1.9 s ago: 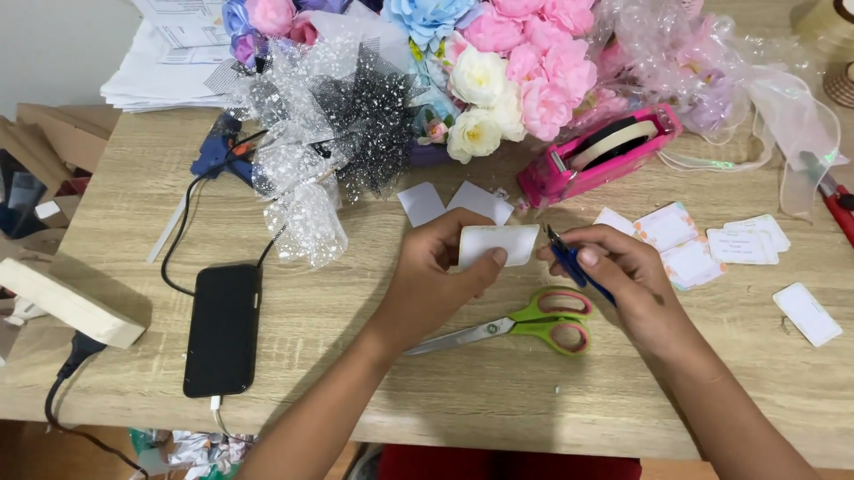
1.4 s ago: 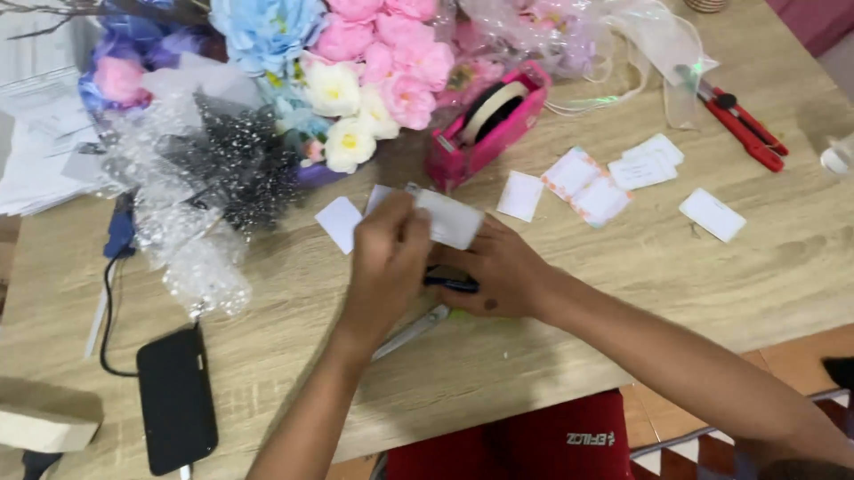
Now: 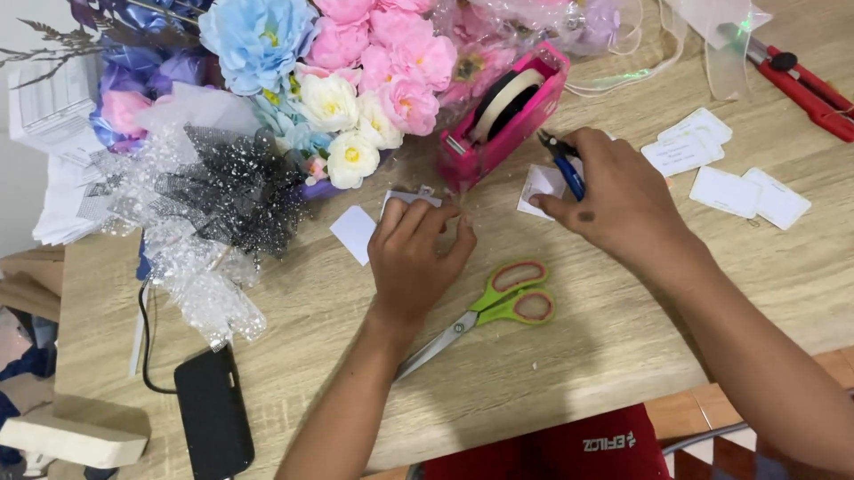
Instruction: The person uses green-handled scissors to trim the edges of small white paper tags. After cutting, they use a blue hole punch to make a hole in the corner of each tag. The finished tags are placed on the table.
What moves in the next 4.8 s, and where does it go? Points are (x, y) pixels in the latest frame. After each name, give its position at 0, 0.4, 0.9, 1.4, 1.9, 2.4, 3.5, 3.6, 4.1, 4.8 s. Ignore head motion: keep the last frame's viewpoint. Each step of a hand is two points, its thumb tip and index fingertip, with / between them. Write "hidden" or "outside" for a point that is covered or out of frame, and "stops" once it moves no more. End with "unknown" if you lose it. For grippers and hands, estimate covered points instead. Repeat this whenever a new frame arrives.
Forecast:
blue-handled cutting pliers: (564, 163) (542, 182) (521, 200) (523, 206) (509, 219) (513, 219) (511, 208) (515, 203) (650, 441) outside
white paper tag: (542, 191) (531, 199) (502, 227) (498, 226) (494, 236) (492, 231) (469, 223) (458, 223) outside outside
left hand: (461, 214)/(457, 215) (500, 229)/(480, 217) (509, 252)/(487, 225) (497, 250)/(485, 212) (476, 254)/(490, 234) (486, 249)/(467, 235) (481, 224)/(485, 229) (466, 220)/(475, 214) outside outside
right hand: (539, 205)/(566, 150) (525, 215)/(543, 166) (505, 215)/(508, 175) (508, 230)/(506, 188) (501, 248)/(494, 202) (497, 250)/(498, 200) (484, 227)/(478, 183) (492, 213)/(489, 186) (636, 472)/(647, 390) outside

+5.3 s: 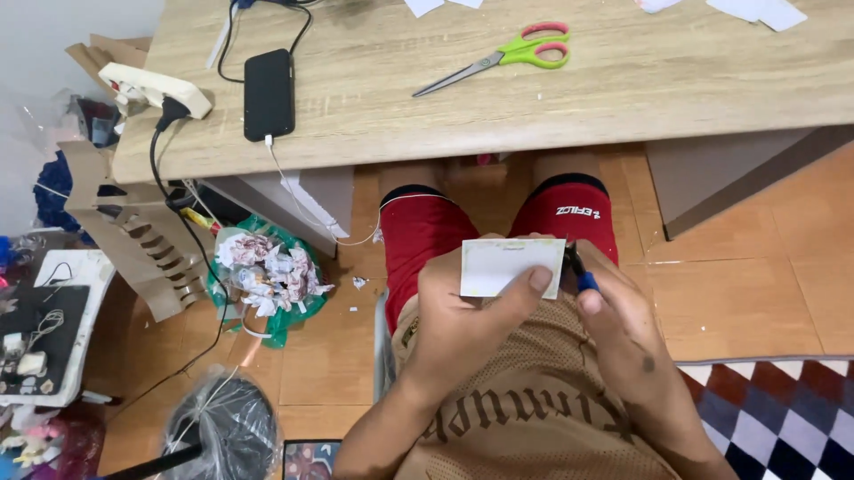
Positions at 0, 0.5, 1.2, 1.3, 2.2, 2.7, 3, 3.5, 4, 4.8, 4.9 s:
blue-handled cutting pliers: (579, 271) (561, 280) (547, 280) (545, 282) (538, 279) (541, 280) (541, 280) (548, 285) (552, 281) (540, 285) (540, 283)
white paper tag: (511, 268) (496, 275) (482, 272) (480, 271) (470, 269) (464, 267) (461, 261) (466, 266) (464, 250) stops
left hand: (544, 269)/(544, 277) (524, 272)/(538, 259) (517, 265)/(518, 265) (515, 264)/(516, 264) (493, 263)/(506, 247) (488, 263)/(501, 242) (500, 261)/(482, 220) (516, 266)/(509, 253) (507, 255)/(500, 283) (512, 256)/(508, 280) (510, 257)/(509, 277)
right hand: (589, 293)/(526, 266) (574, 291)/(523, 282) (557, 292)/(524, 303) (557, 295)/(522, 298) (543, 287)/(515, 281) (538, 291)/(513, 281) (539, 290)/(515, 279) (544, 294)/(515, 286) (555, 292)/(521, 277) (541, 294)/(514, 292) (542, 290)/(516, 290)

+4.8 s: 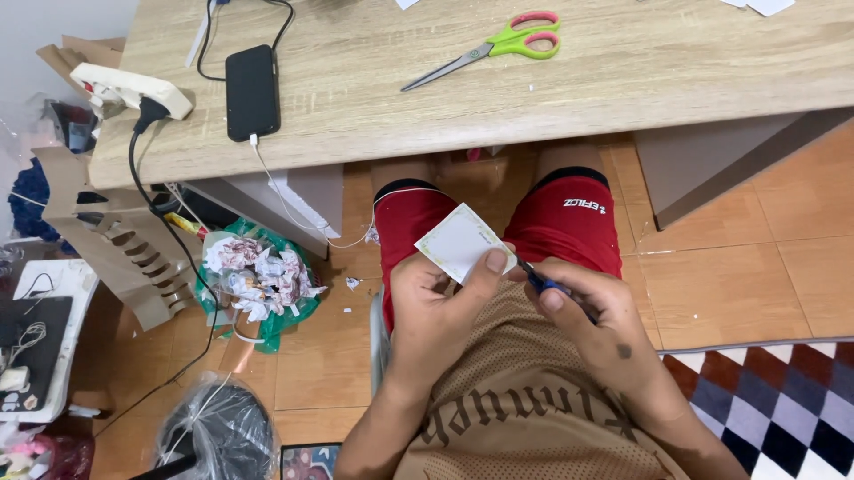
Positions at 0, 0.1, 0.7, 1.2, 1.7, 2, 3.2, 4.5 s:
white paper tag: (464, 245) (466, 245) (464, 243) (465, 243) (466, 243) (466, 243) (465, 244) (478, 265)
left hand: (515, 252)/(511, 278) (513, 254)/(512, 274) (509, 247)/(504, 286) (502, 251)/(509, 275) (500, 252)/(500, 298) (500, 251)/(509, 287) (500, 252)/(516, 271) (519, 256)/(506, 262)
right hand: (544, 291)/(516, 289) (544, 287)/(517, 287) (542, 284)/(512, 285) (548, 289)/(507, 273) (547, 291)/(510, 272) (544, 289)/(510, 273) (544, 288)/(511, 278) (556, 289)/(535, 314)

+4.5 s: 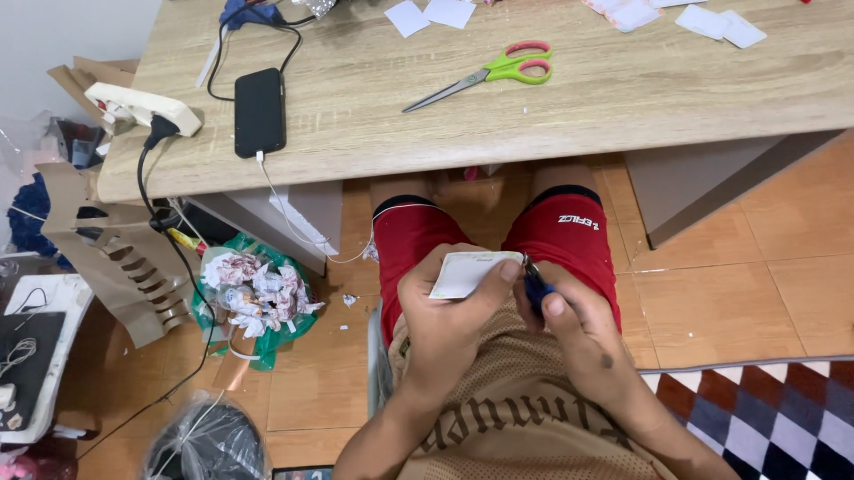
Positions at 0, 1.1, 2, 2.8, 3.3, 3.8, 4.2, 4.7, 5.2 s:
blue-handled cutting pliers: (536, 284) (536, 280) (551, 276) (584, 266) (562, 281) (530, 296) (521, 310) (547, 276) (543, 282)
white paper tag: (475, 273) (474, 271) (482, 273) (510, 271) (495, 275) (486, 278) (446, 251) (483, 274) (490, 287)
left hand: (514, 264)/(502, 270) (512, 259)/(500, 265) (520, 261)/(509, 267) (558, 269)/(543, 267) (526, 261)/(521, 246) (499, 245)/(507, 250) (452, 216)/(466, 218) (502, 256)/(507, 258) (519, 268)/(519, 265)
right hand: (549, 295)/(530, 322) (542, 290)/(535, 327) (556, 285)/(537, 315) (556, 269)/(549, 270) (534, 285)/(515, 273) (541, 309)/(510, 318) (515, 324)/(491, 324) (571, 277)/(520, 280) (556, 289)/(524, 306)

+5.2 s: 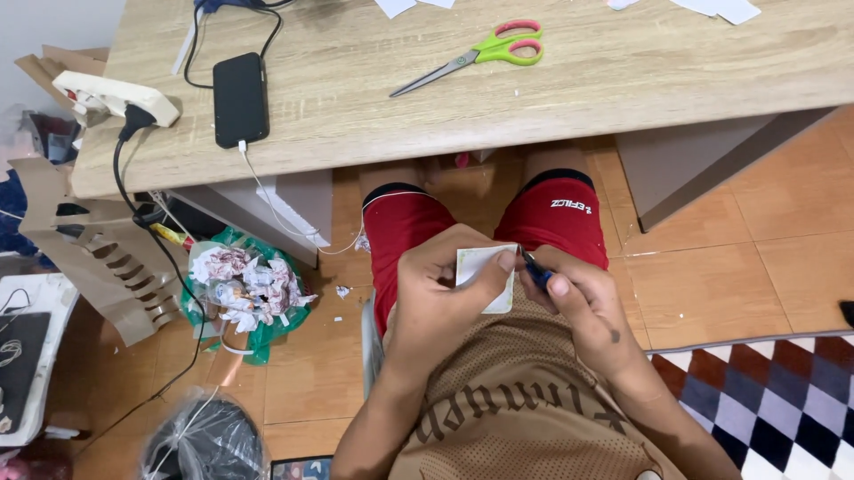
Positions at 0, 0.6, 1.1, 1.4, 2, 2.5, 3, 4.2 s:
left hand: (514, 257)/(513, 254) (505, 261)/(505, 265) (501, 269)/(500, 272) (506, 271)/(502, 277) (516, 256)/(517, 261) (507, 259)/(514, 253) (495, 264)/(502, 258) (510, 259)/(520, 270)
right hand: (551, 277)/(519, 295) (545, 274)/(516, 270) (543, 276)/(514, 265) (546, 275)/(517, 264) (563, 276)/(539, 284) (556, 276)/(515, 273) (548, 277)/(511, 275) (551, 278)/(559, 311)

